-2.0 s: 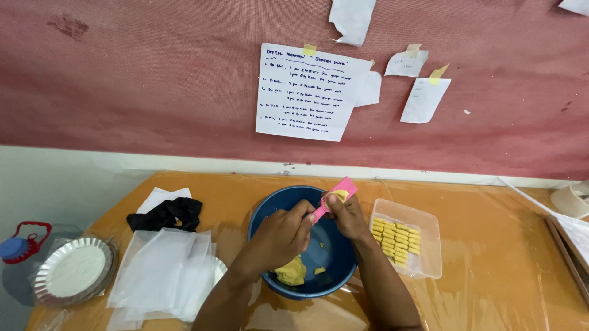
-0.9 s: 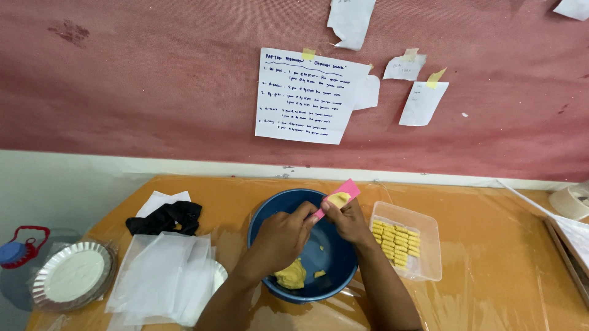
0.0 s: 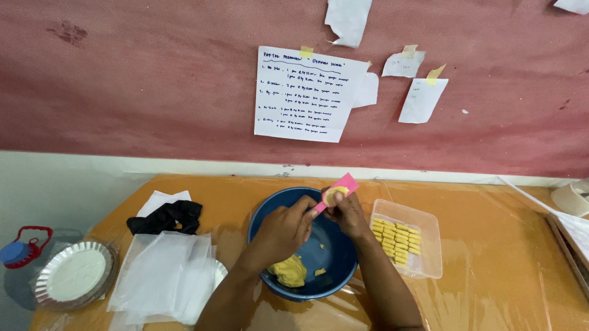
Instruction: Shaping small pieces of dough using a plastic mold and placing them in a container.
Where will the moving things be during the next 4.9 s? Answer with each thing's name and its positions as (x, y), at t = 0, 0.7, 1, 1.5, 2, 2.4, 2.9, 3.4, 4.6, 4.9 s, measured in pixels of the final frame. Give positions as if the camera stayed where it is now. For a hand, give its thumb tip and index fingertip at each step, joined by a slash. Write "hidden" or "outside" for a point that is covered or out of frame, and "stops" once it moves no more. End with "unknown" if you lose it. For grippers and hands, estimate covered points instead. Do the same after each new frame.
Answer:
pink ridged plastic mold: (337, 193) (336, 186) (340, 185) (341, 186) (332, 176) (328, 195) (311, 202) stops
small piece of yellow dough: (337, 193) (337, 188) (343, 186) (345, 186) (332, 177) (328, 191) (310, 202) stops
left hand: (313, 212)/(315, 214) (316, 208)/(315, 204) (319, 206)/(318, 201) (322, 209)/(320, 210) (320, 202)/(323, 205) (313, 202)/(306, 182) (323, 208)/(323, 199) (322, 207)/(316, 195) (320, 203)/(306, 196) (321, 200)/(309, 198)
right hand: (335, 190)/(331, 211) (339, 185)/(327, 195) (333, 183)/(334, 178) (336, 183)/(338, 185) (340, 192)/(330, 187) (325, 203)/(317, 202) (313, 212)/(311, 218) (315, 214)/(314, 221) stops

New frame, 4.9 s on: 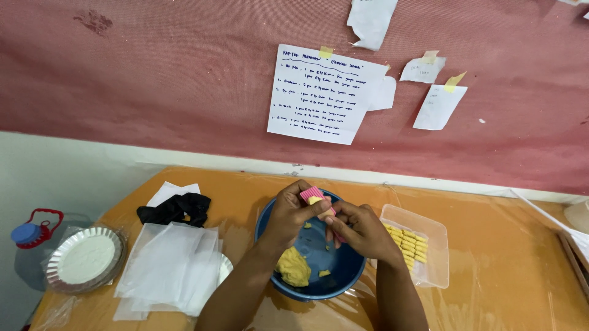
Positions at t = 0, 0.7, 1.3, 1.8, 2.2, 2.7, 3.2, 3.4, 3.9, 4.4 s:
pink ridged plastic mold: (322, 208) (325, 208) (324, 209) (324, 209) (324, 211) (326, 210) (325, 212) (325, 213) (324, 195) (332, 200)
left hand: (332, 203)/(319, 199) (329, 204)/(317, 191) (328, 201)/(320, 195) (329, 201)/(320, 191) (324, 201)/(316, 199) (328, 204)/(317, 191) (324, 198)/(314, 198) (322, 197)/(314, 203) (330, 200)/(322, 189) (314, 218)/(307, 172)
right hand: (325, 219)/(323, 224) (330, 219)/(328, 226) (330, 220)/(328, 225) (332, 219)/(328, 224) (333, 223)/(329, 227) (335, 219)/(330, 227) (334, 220)/(329, 226) (335, 222)/(330, 228) (330, 205)/(324, 211) (339, 207)/(334, 215)

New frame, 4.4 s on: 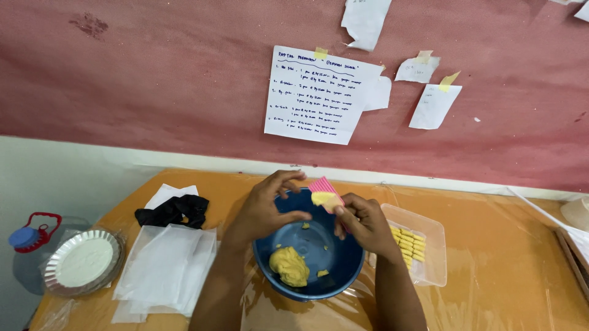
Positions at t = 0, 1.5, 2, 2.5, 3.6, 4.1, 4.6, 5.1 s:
pink ridged plastic mold: (329, 200) (320, 199) (318, 200) (323, 191) (305, 224) (306, 228) (288, 202) (289, 201)
small piece of yellow dough: (325, 199) (314, 192) (314, 195) (319, 183) (309, 222) (311, 226) (291, 198) (293, 198)
left hand: (311, 218)/(304, 172) (320, 195)/(315, 186) (319, 191)/(312, 191) (325, 192)/(325, 187) (307, 234)/(315, 220) (310, 241)/(319, 229) (295, 211)/(297, 193) (290, 220)/(302, 190)
right hand: (336, 207)/(331, 215) (328, 204)/(324, 213) (326, 207)/(322, 214) (332, 197)/(325, 206) (323, 204)/(327, 220) (332, 201)/(325, 221) (317, 213)/(321, 212) (328, 231)/(324, 210)

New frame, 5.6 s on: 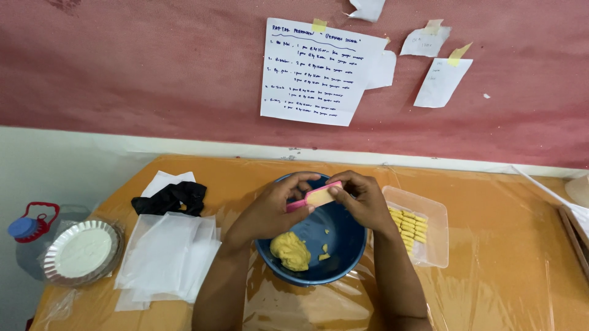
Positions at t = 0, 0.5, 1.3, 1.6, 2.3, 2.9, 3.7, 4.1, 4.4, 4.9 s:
pink ridged plastic mold: (318, 197) (324, 192) (326, 193) (327, 193) (321, 177) (316, 180) stops
small piece of yellow dough: (321, 196) (328, 192) (329, 194) (330, 193) (327, 175) (321, 177) stops
left hand: (311, 208)/(320, 173) (308, 198)/(318, 200) (310, 200)/(319, 206) (311, 200)/(320, 202) (311, 188)/(317, 194) (303, 192)/(310, 199) (303, 190)/(310, 199) (304, 190)/(310, 198) (304, 192)/(309, 200) (303, 186)/(311, 192)
right hand: (330, 186)/(325, 181) (340, 180)/(334, 178) (342, 178)/(333, 191) (339, 176)/(338, 192) (335, 191)/(353, 146) (317, 193)/(334, 153) (316, 192)/(331, 154) (317, 190)/(331, 156) (317, 192)/(329, 158) (314, 196)/(330, 156)

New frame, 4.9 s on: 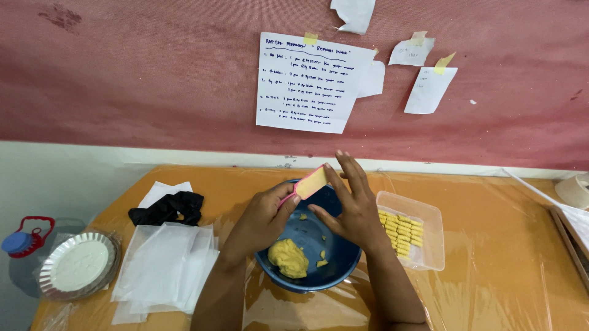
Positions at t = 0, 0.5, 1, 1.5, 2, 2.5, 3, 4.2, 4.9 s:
left hand: (297, 194)/(305, 199) (298, 197)/(303, 201) (298, 195)/(304, 199) (296, 196)/(305, 200) (297, 197)/(303, 200) (297, 195)/(304, 197) (293, 201)/(307, 195) (293, 198)/(309, 189) (297, 195)/(311, 181)
right hand: (308, 203)/(323, 164) (309, 202)/(324, 163) (310, 200)/(326, 161) (303, 205)/(319, 165) (306, 201)/(316, 166) (304, 202)/(315, 164) (297, 207)/(303, 173) (301, 204)/(310, 169) (295, 213)/(303, 177)

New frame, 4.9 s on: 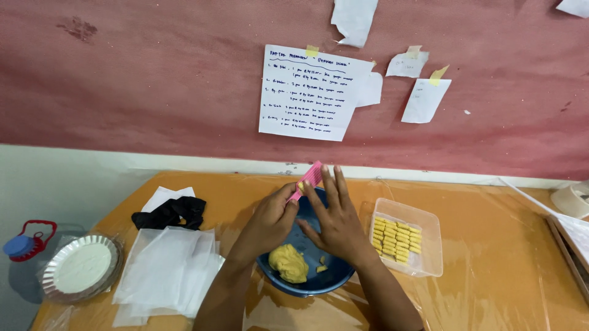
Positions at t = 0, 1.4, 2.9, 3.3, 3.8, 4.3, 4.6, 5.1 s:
pink ridged plastic mold: (306, 182) (286, 164) (284, 161) (286, 164) (288, 164) (285, 166) (283, 166) (307, 166)
small piece of yellow dough: (301, 187) hidden (411, 239) (412, 243) (409, 243) (409, 244) (415, 250) (415, 250)
left hand: (297, 200)/(310, 186) (275, 194)/(288, 170) (275, 189)/(286, 168) (275, 192)/(286, 171) (278, 193)/(288, 169) (276, 192)/(286, 169) (273, 194)/(285, 175) (292, 191)/(302, 184)
right hand: (295, 218)/(303, 183) (317, 263)/(319, 258) (415, 249)/(409, 233) (420, 257)/(413, 250) (418, 255)/(408, 246) (417, 256)/(408, 245) (415, 237)/(415, 230) (321, 266)/(315, 251)

